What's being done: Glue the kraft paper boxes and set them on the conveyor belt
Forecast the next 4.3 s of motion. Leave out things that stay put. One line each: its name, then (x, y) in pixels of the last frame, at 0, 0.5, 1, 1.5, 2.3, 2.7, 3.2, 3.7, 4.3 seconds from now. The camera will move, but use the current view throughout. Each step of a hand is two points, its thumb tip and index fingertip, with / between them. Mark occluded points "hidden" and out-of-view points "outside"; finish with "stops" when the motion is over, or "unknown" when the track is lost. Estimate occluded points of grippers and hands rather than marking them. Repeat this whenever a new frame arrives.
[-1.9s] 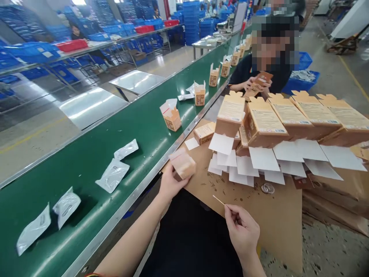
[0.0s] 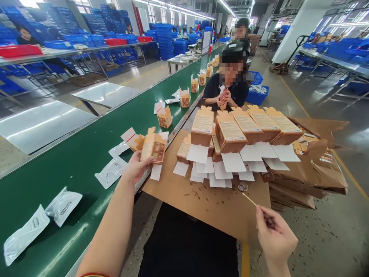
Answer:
cotton swab glue applicator: (250, 200) (250, 192) (189, 203) (196, 201) (211, 215) (221, 212) (216, 215) (258, 193) (254, 193)
kraft paper box: (155, 148) (159, 175) (171, 176) (174, 181) (134, 179) (148, 147) stops
kraft paper box: hidden hidden hidden hidden (181, 134) (181, 134) (181, 134) (158, 171) (98, 120)
left hand: (155, 157)/(149, 152) (160, 184)/(162, 173) (180, 189)/(167, 176) (182, 194)/(171, 180) (143, 180)/(125, 175) (123, 185)/(98, 185) (181, 136)/(177, 129) (149, 186)/(135, 175) (97, 134)/(105, 125)
right hand: (255, 209)/(254, 211) (249, 188)/(251, 196) (193, 204)/(190, 213) (202, 203)/(199, 210) (218, 220)/(216, 225) (228, 217)/(228, 220) (225, 223)/(221, 227) (261, 195)/(258, 201) (258, 199)/(259, 200)

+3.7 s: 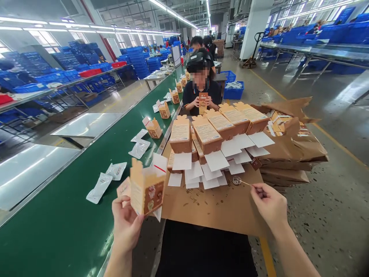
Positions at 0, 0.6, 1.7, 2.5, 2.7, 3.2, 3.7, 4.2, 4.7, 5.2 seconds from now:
cotton swab glue applicator: (246, 183) (245, 184) (241, 183) (181, 206) (180, 203) (198, 207) (200, 207) (207, 207) (219, 204) (236, 197)
kraft paper box: (147, 189) (69, 155) (157, 194) (156, 192) (156, 192) (162, 196) (161, 195) (101, 204) (111, 189) (111, 189)
left hand: (139, 206)/(124, 199) (72, 169)/(82, 158) (167, 203)/(155, 191) (166, 198)/(156, 191) (166, 199)/(156, 190) (172, 203)/(155, 193) (173, 204)/(157, 195) (118, 204)/(88, 210) (115, 214)/(81, 221) (162, 158)/(158, 159)
right hand: (249, 184)/(249, 190) (249, 188)/(251, 189) (241, 182)/(244, 187) (184, 205)/(183, 213) (185, 203)/(184, 212) (204, 208)/(204, 216) (207, 209)/(206, 217) (212, 209)/(213, 215) (224, 207)/(225, 211) (243, 202)/(242, 204)

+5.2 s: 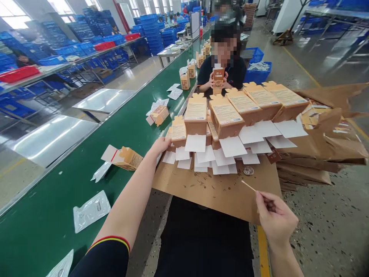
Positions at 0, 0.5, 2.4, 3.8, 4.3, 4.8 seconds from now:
cotton swab glue applicator: (248, 186) (256, 175) (234, 201) hidden (263, 179) (256, 173)
kraft paper box: (170, 136) (147, 149) hidden (161, 124) stops
kraft paper box: (179, 129) (179, 129) (179, 129) (179, 129) (172, 143) (199, 181)
left hand: (174, 139)/(169, 140) (154, 153)/(148, 148) unknown
right hand: (257, 192)/(255, 194) (253, 172)/(255, 179) (241, 204)/(241, 209) unknown

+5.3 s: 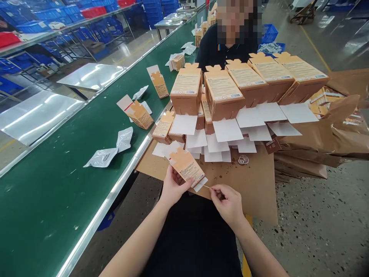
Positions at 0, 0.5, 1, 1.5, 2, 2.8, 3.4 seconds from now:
cotton swab glue applicator: (208, 187) (226, 187) (229, 187) (239, 179) (247, 178) (250, 163) (215, 182)
kraft paper box: (187, 167) (198, 177) (85, 176) (71, 148) stops
kraft paper box: (164, 126) (164, 126) (164, 126) (164, 126) (162, 116) (189, 168) (191, 168)
left hand: (193, 178)/(182, 164) (202, 189)/(192, 175) (131, 174)/(106, 172) (97, 169)/(76, 169) (162, 118)/(158, 120) (198, 178)/(186, 165) (200, 179)/(187, 166)
right hand: (213, 188)/(211, 195) (233, 189)/(231, 196) (236, 193)/(237, 195) (244, 182)/(246, 186) (255, 183)/(255, 187) (252, 167)/(251, 171) (223, 185)/(221, 191)

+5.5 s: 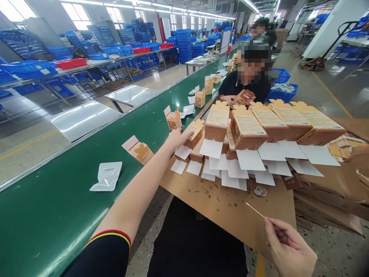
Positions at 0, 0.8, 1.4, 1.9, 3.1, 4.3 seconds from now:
cotton swab glue applicator: (255, 210) (268, 195) (224, 213) (244, 217) (259, 208) (263, 207)
kraft paper box: (194, 132) (200, 188) (205, 187) (208, 199) (173, 120) (173, 120)
kraft paper box: hidden hidden (192, 138) (192, 138) (192, 138) (205, 196)
left hand: (195, 133)/(188, 135) (210, 202)/(201, 188) (213, 199)/(201, 183) (216, 211)/(203, 193) (150, 155)/(142, 145) (217, 208)/(204, 191)
right hand: (265, 219)/(265, 223) (271, 194)/(270, 202) (229, 215)/(226, 223) (252, 222)/(248, 227) (268, 216)/(270, 221) (271, 213)/(265, 217)

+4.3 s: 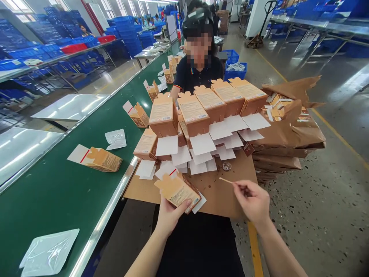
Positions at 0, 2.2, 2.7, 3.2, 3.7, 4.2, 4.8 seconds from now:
cotton swab glue applicator: (227, 181) hidden hidden (238, 174) (231, 168) (226, 204) (238, 204)
kraft paper box: (179, 192) (97, 164) (128, 135) stops
kraft paper box: hidden (154, 142) (154, 142) (141, 191) (200, 191) (198, 189) (200, 192)
left hand: (187, 199)/(177, 188) (119, 170)/(95, 166) (146, 141)/(139, 144) (133, 198)/(134, 184) (205, 197)/(194, 185) (206, 193)/(193, 182) (216, 203)/(198, 186)

